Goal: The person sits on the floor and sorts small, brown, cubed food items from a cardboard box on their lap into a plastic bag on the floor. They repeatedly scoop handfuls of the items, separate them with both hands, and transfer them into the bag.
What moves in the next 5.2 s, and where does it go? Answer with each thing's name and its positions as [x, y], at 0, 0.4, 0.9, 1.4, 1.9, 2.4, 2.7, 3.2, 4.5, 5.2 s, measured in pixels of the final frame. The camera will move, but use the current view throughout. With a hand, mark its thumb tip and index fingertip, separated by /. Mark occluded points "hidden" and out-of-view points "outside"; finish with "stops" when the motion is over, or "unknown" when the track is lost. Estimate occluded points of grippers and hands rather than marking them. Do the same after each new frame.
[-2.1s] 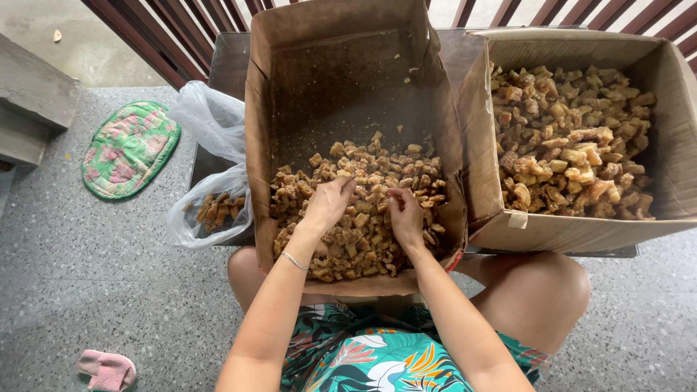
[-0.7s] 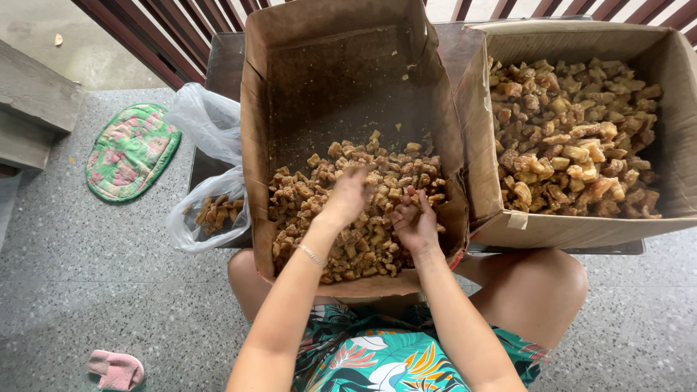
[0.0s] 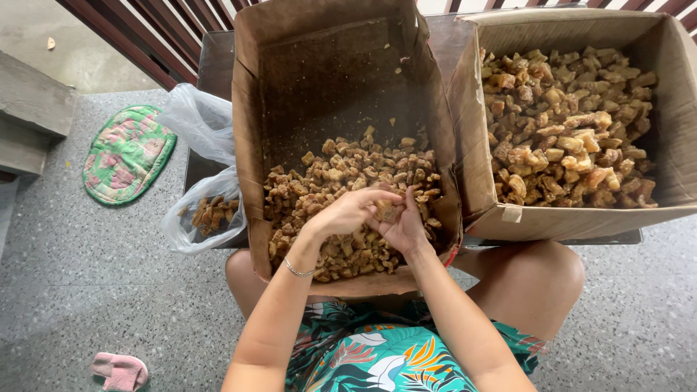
handful of brown fried food chunks: [391, 211] [392, 213] [393, 209] [398, 206] [390, 208] [378, 220] [378, 221] [376, 219] [387, 211] [392, 209]
left hand: [368, 215]/[397, 199] [383, 195]/[396, 171] [380, 207]/[381, 199] [324, 191]/[324, 168] [326, 202]/[323, 193] [361, 201]/[367, 196] [362, 208]/[363, 194] [347, 192]/[356, 192] [324, 218]/[329, 208] [394, 188]/[399, 185]
right hand: [412, 187]/[380, 185] [409, 186]/[381, 183] [409, 186]/[384, 180] [418, 184]/[392, 184] [403, 189]/[385, 182] [377, 204]/[369, 201] [375, 202]/[370, 199] [378, 204]/[367, 197] [395, 191]/[383, 186] [405, 186]/[379, 187]

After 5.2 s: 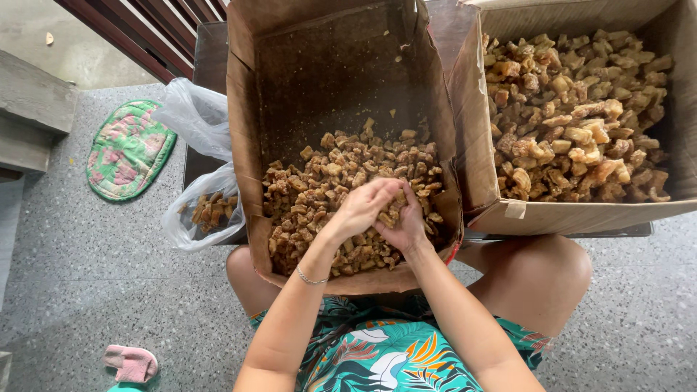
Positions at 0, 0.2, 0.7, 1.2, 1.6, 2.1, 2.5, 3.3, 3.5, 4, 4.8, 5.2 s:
left hand: [394, 185]/[400, 181] [385, 178]/[394, 171] [354, 162]/[363, 148] [342, 208]/[344, 199] [326, 208]/[328, 190] [381, 204]/[389, 188] [365, 198]/[374, 185] [370, 202]/[373, 190] [366, 196]/[367, 193] [362, 196]/[362, 194] [246, 196]/[255, 176] [357, 203]/[344, 166]

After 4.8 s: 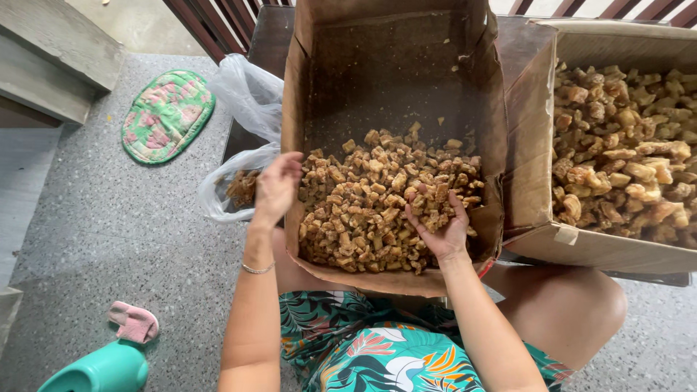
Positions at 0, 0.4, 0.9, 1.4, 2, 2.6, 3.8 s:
handful of brown fried food chunks: [433, 205] [433, 205] [434, 205] [430, 206] [427, 205] [424, 208] [671, 137]
left hand: [289, 176]/[300, 158] [396, 200]/[390, 161] [371, 207]/[375, 186] [418, 196]/[423, 188] [409, 191]/[415, 175] [387, 162]/[405, 162] [384, 219]/[370, 189]
right hand: [452, 191]/[424, 186] [455, 190]/[430, 183] [459, 191]/[443, 182] [453, 189]/[426, 185] [454, 190]/[424, 183] [449, 191]/[426, 183] outside

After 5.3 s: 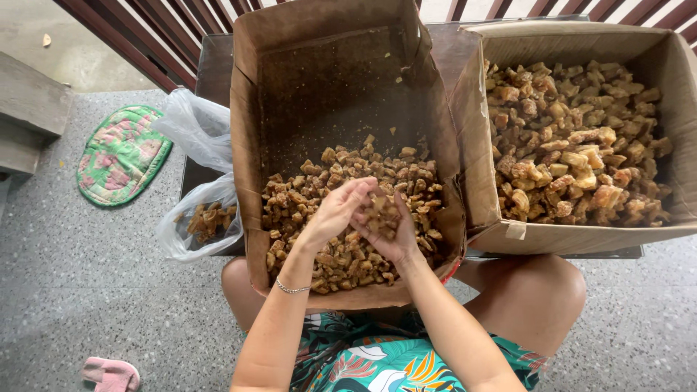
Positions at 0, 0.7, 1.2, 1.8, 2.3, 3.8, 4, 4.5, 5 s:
handful of brown fried food chunks: [381, 212] [380, 218] [386, 212] [399, 209] [385, 213] [378, 216] stops
left hand: [365, 185]/[376, 179] [380, 233]/[380, 218] [359, 204]/[359, 190] [340, 220]/[336, 203] [350, 196]/[356, 188] [359, 190]/[364, 194] [356, 205]/[358, 193] [339, 197]/[349, 195] [353, 201]/[356, 200]
right hand: [398, 191]/[373, 189] [396, 194]/[364, 188] [411, 193]/[388, 188] [414, 192]/[403, 185] [412, 193]/[384, 189] [398, 196]/[374, 191] [398, 196]/[376, 192] [398, 197]/[376, 193] [402, 194]/[369, 192]

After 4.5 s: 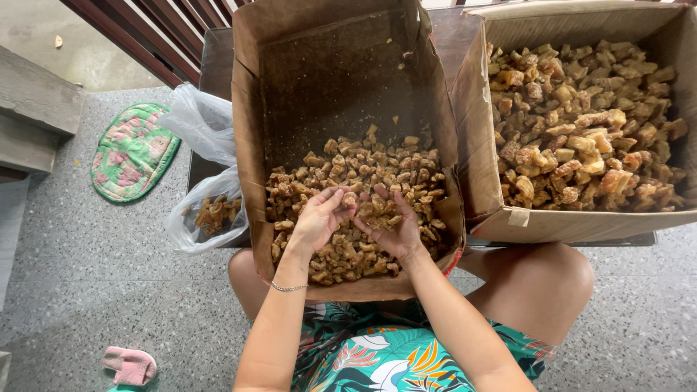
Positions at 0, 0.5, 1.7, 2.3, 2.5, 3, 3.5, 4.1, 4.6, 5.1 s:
handful of brown fried food chunks: [379, 211] [378, 211] [385, 209] [385, 214] [384, 211] [579, 153] hidden hidden hidden hidden
left hand: [340, 192]/[350, 189] [354, 195]/[357, 194] [337, 224]/[336, 217] [368, 216]/[372, 192] [335, 220]/[327, 198] [348, 265]/[328, 226] [341, 258]/[333, 240] [348, 186]/[354, 177] [361, 241]/[344, 210] [327, 222]/[330, 208]
right hand: [400, 191]/[377, 187] [403, 188]/[371, 185] [416, 189]/[387, 183] [406, 189]/[378, 185] [398, 191]/[382, 184] [609, 139]/[602, 121] [546, 155]/[537, 161] [386, 185]/[358, 188] [402, 189]/[377, 187] [409, 186]/[374, 180]

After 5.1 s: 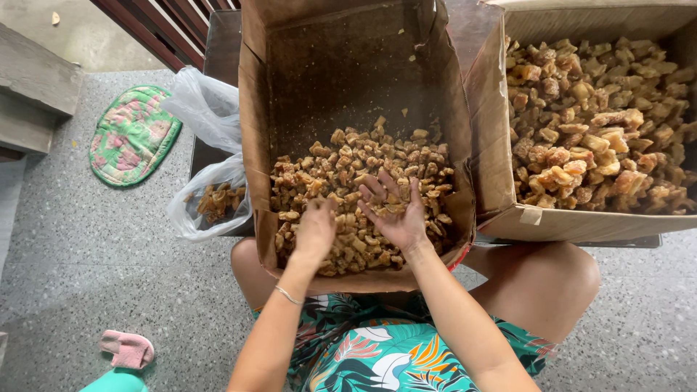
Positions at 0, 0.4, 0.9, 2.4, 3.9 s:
handful of brown fried food chunks: [389, 205] [383, 205] [381, 202] [377, 212] [384, 205]
left hand: [332, 213]/[336, 200] [372, 211]/[388, 184] [363, 183]/[365, 166] [362, 192]/[368, 199] [372, 209]/[376, 175]
right hand: [417, 179]/[382, 172] [407, 179]/[375, 180] [399, 183]/[374, 179] [383, 197]/[373, 193] [406, 181]/[376, 179]

